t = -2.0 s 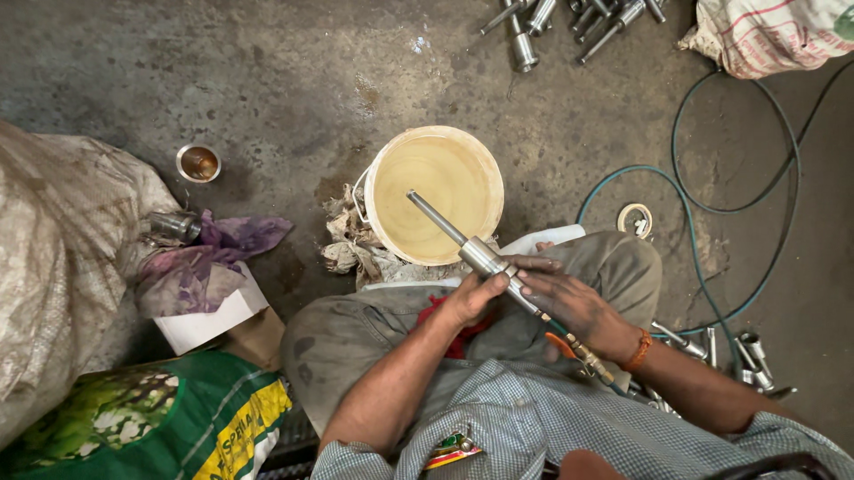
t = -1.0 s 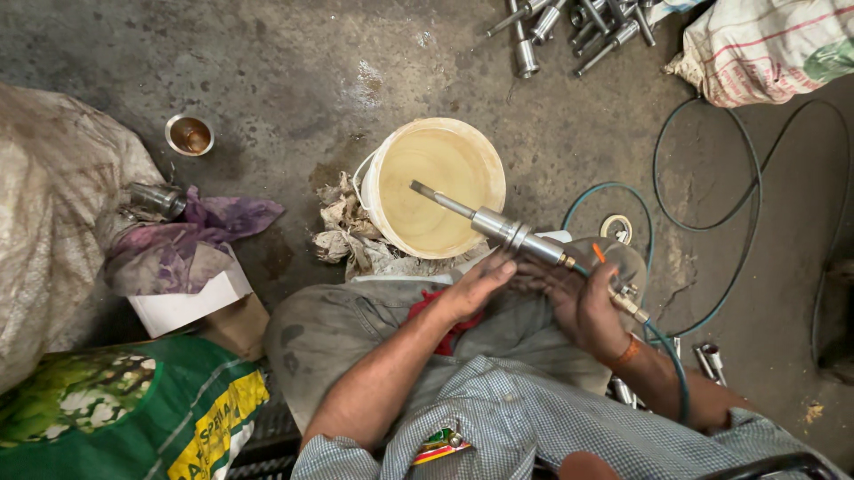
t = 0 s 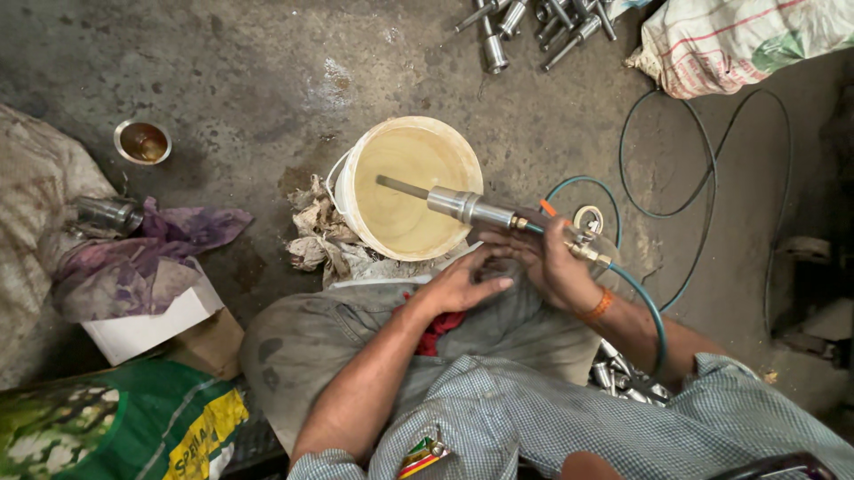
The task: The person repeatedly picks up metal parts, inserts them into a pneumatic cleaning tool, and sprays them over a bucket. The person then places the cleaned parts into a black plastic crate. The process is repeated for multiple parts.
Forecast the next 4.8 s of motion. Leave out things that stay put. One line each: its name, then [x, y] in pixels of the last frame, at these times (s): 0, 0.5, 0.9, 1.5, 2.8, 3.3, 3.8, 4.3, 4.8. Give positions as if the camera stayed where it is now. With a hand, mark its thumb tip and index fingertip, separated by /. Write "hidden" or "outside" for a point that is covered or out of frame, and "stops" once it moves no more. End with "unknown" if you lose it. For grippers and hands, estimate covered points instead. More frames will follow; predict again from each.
pneumatic tool with orange valve lever and hose: [502, 217] [486, 215] [484, 213] [516, 273] [478, 257] [480, 259] [503, 264] [500, 246] [491, 235]
steel cylinder part with long shaft: [432, 197] [422, 197] [420, 196] [453, 224] [497, 224] [531, 235] [550, 236] [590, 145] [533, 68]
left hand: [508, 286]/[509, 252] [508, 286]/[504, 253] [508, 284]/[504, 253] [448, 240]/[499, 221] [532, 238]/[505, 211] [575, 248]/[515, 176] [561, 213]/[536, 161] [613, 96]/[596, 86] [560, 32]/[546, 38]
right hand: [562, 217]/[502, 213] [536, 217]/[487, 207] [534, 216]/[486, 209] [575, 301]/[539, 248] [466, 282]/[461, 265] [472, 280]/[471, 252] [493, 288]/[490, 255] [495, 271]/[500, 227] [488, 260]/[481, 227]

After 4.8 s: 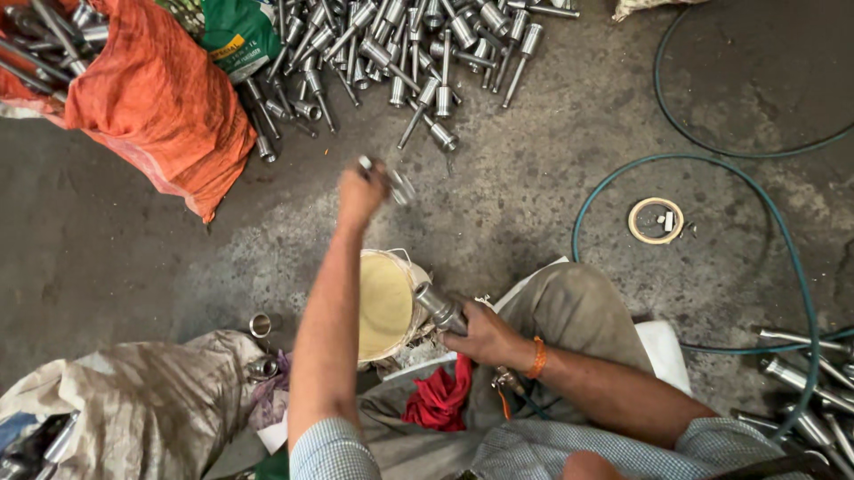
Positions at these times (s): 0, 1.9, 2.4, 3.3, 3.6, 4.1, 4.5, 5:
pneumatic tool with orange valve lever and hose: [446, 313] [516, 289] [490, 264] [418, 458] [428, 429] [445, 420] [445, 428] [445, 431]
steel cylinder part with long shaft: hidden hidden hidden outside outside [373, 443] [373, 456] [375, 456]
left hand: [385, 147]/[387, 153] outside outside outside outside [343, 452]/[335, 446] outside/[303, 454] outside
right hand: [443, 340]/[439, 307] [475, 263]/[497, 276] [471, 267]/[489, 274] [434, 477]/[403, 437] [452, 441]/[424, 405] [453, 435]/[430, 405] [452, 453]/[425, 422] [451, 456]/[424, 423]

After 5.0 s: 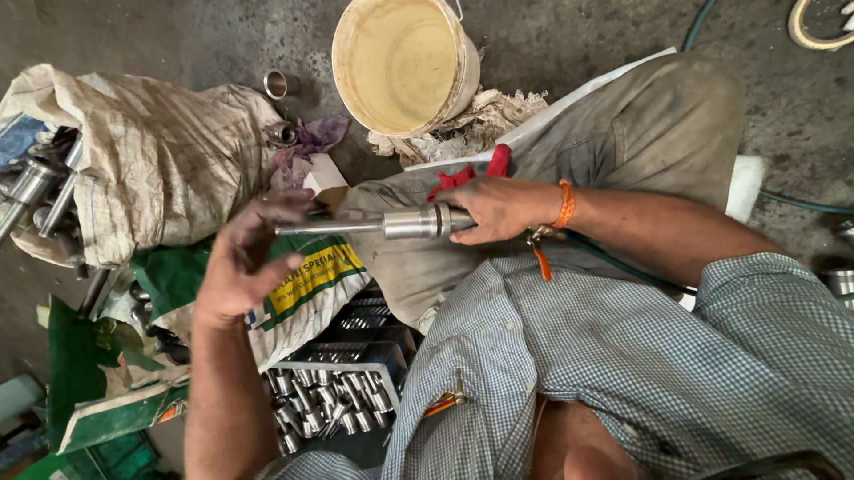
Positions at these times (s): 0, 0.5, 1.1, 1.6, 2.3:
pneumatic tool with orange valve lever and hose: [456, 219] [457, 217] [454, 208] [487, 85] [545, 163]
steel cylinder part with long shaft: [383, 224] [384, 220] [384, 206] [451, 8] [505, 90]
left hand: [296, 247]/[292, 227] [295, 238]/[298, 214] [297, 207]/[261, 175] [544, 229]/[534, 205] [489, 171]/[510, 142]
right hand: [458, 241]/[436, 208] [456, 237]/[436, 208] [454, 234]/[431, 202] [461, 106]/[466, 102] [519, 182]/[530, 178]

